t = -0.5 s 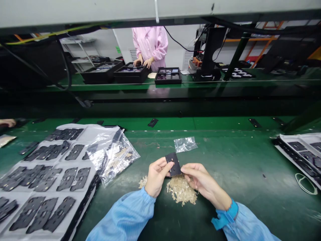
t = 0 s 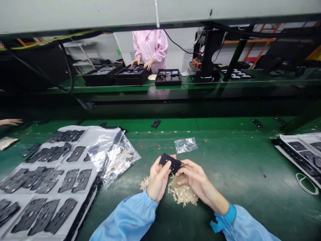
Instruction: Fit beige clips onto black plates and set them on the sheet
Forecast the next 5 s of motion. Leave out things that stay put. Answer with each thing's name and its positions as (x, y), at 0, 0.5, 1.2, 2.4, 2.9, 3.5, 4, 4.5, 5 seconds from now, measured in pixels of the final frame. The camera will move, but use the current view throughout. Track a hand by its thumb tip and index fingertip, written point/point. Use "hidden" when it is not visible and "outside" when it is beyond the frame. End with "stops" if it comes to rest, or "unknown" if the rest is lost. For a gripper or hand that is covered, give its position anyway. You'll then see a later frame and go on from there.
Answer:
black plate: (171, 163) (177, 169) (181, 170) (221, 120) stops
black plate: hidden hidden hidden (197, 114) (189, 118) (166, 164) (169, 179) (134, 179) (145, 187)
left hand: (171, 162)/(172, 157) (177, 168)/(180, 167) (180, 172)/(185, 171) (154, 148)/(156, 148) (157, 149)/(160, 150) (166, 160)/(171, 157) (175, 173)/(181, 171) (143, 174)/(147, 173) (154, 188)/(151, 189)
right hand: (185, 167)/(180, 164) (183, 170)/(178, 170) (190, 175)/(181, 173) (192, 117)/(194, 115) (189, 119)/(188, 119) (170, 166)/(167, 161) (177, 173)/(167, 177) (185, 164)/(181, 161) (182, 167)/(178, 167)

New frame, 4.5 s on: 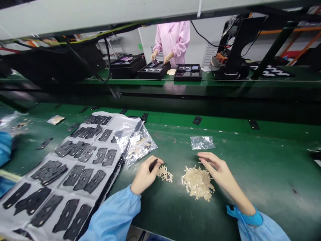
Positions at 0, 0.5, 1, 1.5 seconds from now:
black plate: (153, 165) (161, 175) (150, 169) (163, 173)
left hand: (161, 162)/(164, 162) (170, 177)/(167, 178) (163, 171)/(162, 172) (179, 176)/(174, 179)
right hand: (203, 161)/(198, 157) (199, 163)/(194, 162) (198, 164)/(192, 164) (188, 172)/(184, 173)

